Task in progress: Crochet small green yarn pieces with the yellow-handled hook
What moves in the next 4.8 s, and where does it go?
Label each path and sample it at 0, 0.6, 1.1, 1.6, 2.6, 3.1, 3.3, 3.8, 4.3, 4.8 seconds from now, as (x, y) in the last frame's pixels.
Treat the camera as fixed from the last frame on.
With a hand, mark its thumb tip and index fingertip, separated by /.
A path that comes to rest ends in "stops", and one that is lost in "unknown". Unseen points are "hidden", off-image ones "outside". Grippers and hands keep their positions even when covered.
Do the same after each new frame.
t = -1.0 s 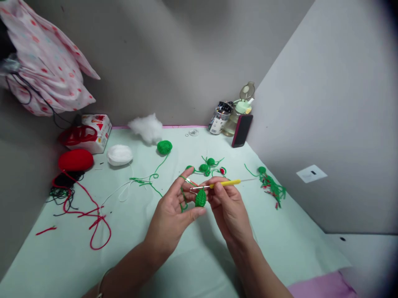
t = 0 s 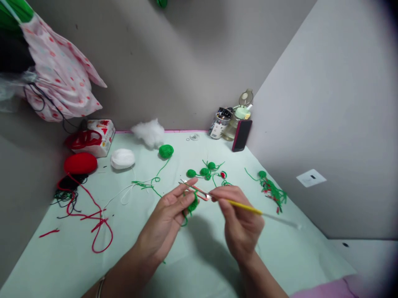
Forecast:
yellow-handled crochet hook: (243, 207) (232, 200) (245, 197) (236, 199) (246, 196) (238, 212) (233, 210) (233, 204) (261, 196) (244, 201)
green crocheted leaf with chain stem: (193, 204) (197, 209) (188, 206) (195, 212) (193, 213) (187, 211) (191, 211) (197, 216) (178, 205) (188, 208)
left hand: (198, 192)/(197, 179) (202, 196)/(199, 179) (197, 192)/(193, 177) (203, 198)/(199, 178) (202, 194)/(198, 179) (198, 193)/(198, 180) (200, 194)/(193, 175) (205, 199)/(202, 184) (192, 188)/(188, 174) (200, 192)/(196, 192)
right hand: (217, 199)/(208, 196) (214, 194)/(206, 194) (219, 196)/(210, 194) (220, 194)/(210, 194) (226, 195)/(217, 195) (216, 200)/(206, 196) (211, 200)/(202, 196) (213, 198)/(204, 196) (239, 193)/(229, 192) (224, 196)/(215, 195)

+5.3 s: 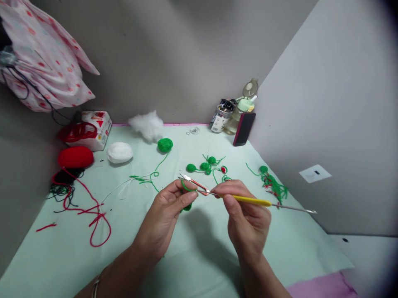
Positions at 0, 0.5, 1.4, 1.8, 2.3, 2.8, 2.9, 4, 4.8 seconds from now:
yellow-handled crochet hook: (249, 200) (244, 212) (214, 240) (236, 200) (245, 185) (236, 201) (225, 224) (237, 197) (234, 201)
green crocheted leaf with chain stem: (187, 205) (186, 205) (194, 213) (194, 212) (184, 210) (188, 209) (188, 209) (192, 211) (195, 210)
left hand: (200, 190)/(197, 191) (199, 189)/(194, 190) (202, 192)/(198, 174) (204, 194)/(198, 174) (201, 192)/(200, 177) (202, 191)/(197, 173) stops
right hand: (224, 194)/(216, 193) (218, 201)/(209, 198) (210, 202)/(196, 199) (219, 193)/(210, 193) (232, 185)/(223, 187) (211, 196)/(202, 194) (206, 201)/(194, 197) (215, 194)/(208, 194) (209, 196)/(199, 194)

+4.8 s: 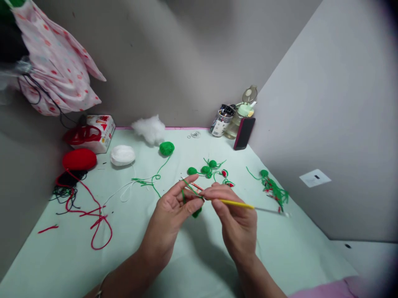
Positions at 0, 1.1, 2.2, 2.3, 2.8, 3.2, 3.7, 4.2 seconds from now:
yellow-handled crochet hook: (235, 204) (238, 212) (239, 185) (236, 183) (234, 194) (220, 233) (238, 200) (235, 204)
green crocheted leaf with chain stem: (197, 212) hidden (200, 218) (204, 210) (204, 196) (203, 215) (191, 219) hidden
left hand: (205, 194)/(197, 175) (206, 196)/(201, 179) (209, 206)/(201, 175) (209, 208)/(200, 174) (204, 193)/(200, 176) (202, 195)/(199, 179) (206, 196)/(199, 176) (200, 192)/(192, 172)
right hand: (211, 198)/(201, 197) (209, 201)/(199, 199) (225, 182)/(219, 182) (225, 180)/(219, 180) (216, 189)/(209, 190) (210, 202)/(198, 199) (213, 196)/(204, 197) (215, 197)/(203, 195)

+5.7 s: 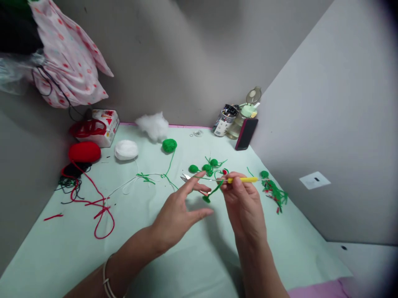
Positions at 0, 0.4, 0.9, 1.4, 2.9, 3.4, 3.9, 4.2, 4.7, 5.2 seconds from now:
yellow-handled crochet hook: (244, 180) (227, 222) (238, 187) (231, 178) hidden (280, 208) (293, 168) (281, 148) (265, 158) (266, 157)
green crocheted leaf with chain stem: (207, 199) (189, 215) (185, 207) (203, 211) hidden (280, 244) (284, 228) (266, 208) (225, 186) (223, 179)
small green crocheted cup-shaped piece: (210, 172) (210, 172) (210, 172) (210, 172) hidden hidden (233, 163) (214, 150) (203, 153) (204, 150)
left hand: (211, 208)/(207, 175) (207, 190)/(199, 170) (205, 189)/(202, 172) (207, 210)/(209, 179) (212, 170)/(219, 176) (227, 171)/(226, 166) (230, 161)/(217, 165) (208, 154)/(207, 154) (207, 153)/(201, 150) (210, 153)/(200, 152)
right hand: (235, 176)/(228, 178) (210, 197)/(200, 192) (226, 186)/(218, 187) (227, 173)/(221, 174) unknown

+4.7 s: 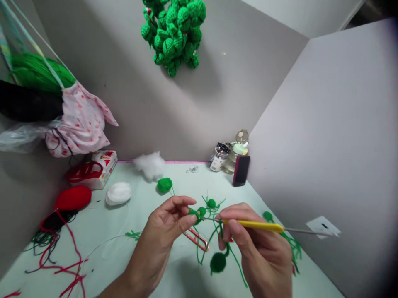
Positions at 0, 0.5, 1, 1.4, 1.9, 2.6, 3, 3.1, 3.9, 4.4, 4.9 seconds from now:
yellow-handled crochet hook: (256, 225) (257, 224) (265, 239) (268, 267) (241, 274) (269, 233) (293, 278) (283, 288) outside outside (276, 292)
green crocheted leaf with chain stem: (218, 262) (216, 251) (215, 265) (209, 266) (201, 260) (219, 280) outside outside (212, 267) (212, 279) (208, 279)
small green crocheted cup-shaped piece: (193, 216) (195, 215) (195, 218) (195, 220) (197, 226) (255, 266) outside (226, 293) (208, 252) (212, 260) (208, 258)
left hand: (199, 212)/(193, 203) (201, 213)/(192, 208) (200, 218)/(197, 203) (201, 221)/(197, 206) (204, 230)/(203, 221) (199, 220)/(198, 251) (127, 189)/(165, 211) (191, 290)/(218, 266) (210, 253)/(209, 224) (219, 252)/(207, 224) (218, 252)/(205, 220)
right hand: (229, 219)/(220, 219) (232, 218)/(223, 218) (235, 229)/(227, 225) (228, 240)/(217, 234) (218, 238)/(204, 231) (269, 237)/(259, 246) (272, 292)/outside (251, 287)/(237, 293) (223, 274)/(213, 260) (221, 278)/(213, 270) (243, 272)/(234, 263)

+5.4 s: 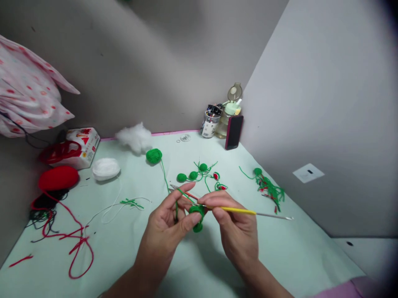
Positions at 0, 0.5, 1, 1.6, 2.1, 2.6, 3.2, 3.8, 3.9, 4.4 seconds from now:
yellow-handled crochet hook: (236, 210) (242, 214) (239, 208) (240, 202) (234, 209) (234, 211) (239, 236) (246, 204) (239, 210) (237, 214)
green crocheted leaf with chain stem: (197, 227) (198, 229) hidden hidden (198, 217) (203, 227) (199, 221) (199, 235) (200, 217) (201, 233)
small green crocheted cup-shaped piece: (197, 213) (195, 210) (190, 210) (189, 210) (193, 213) (194, 215) (193, 208) (192, 212) (193, 212) (193, 220)
left hand: (201, 209)/(193, 185) (201, 203)/(198, 185) (200, 205)/(193, 181) (201, 211)/(197, 185) (208, 220)/(202, 192) (203, 210)/(195, 183) (199, 205)/(200, 188) (199, 206)/(197, 186) (201, 209)/(195, 184) (202, 206)/(203, 188)
right hand: (213, 206)/(204, 206) (219, 208)/(209, 203) (218, 207)/(211, 205) (224, 202)/(216, 203) (211, 210)/(206, 207) (210, 212)/(209, 194) (210, 216)/(201, 210) (225, 203)/(216, 205) (218, 205)/(209, 206) (214, 210)/(206, 210)

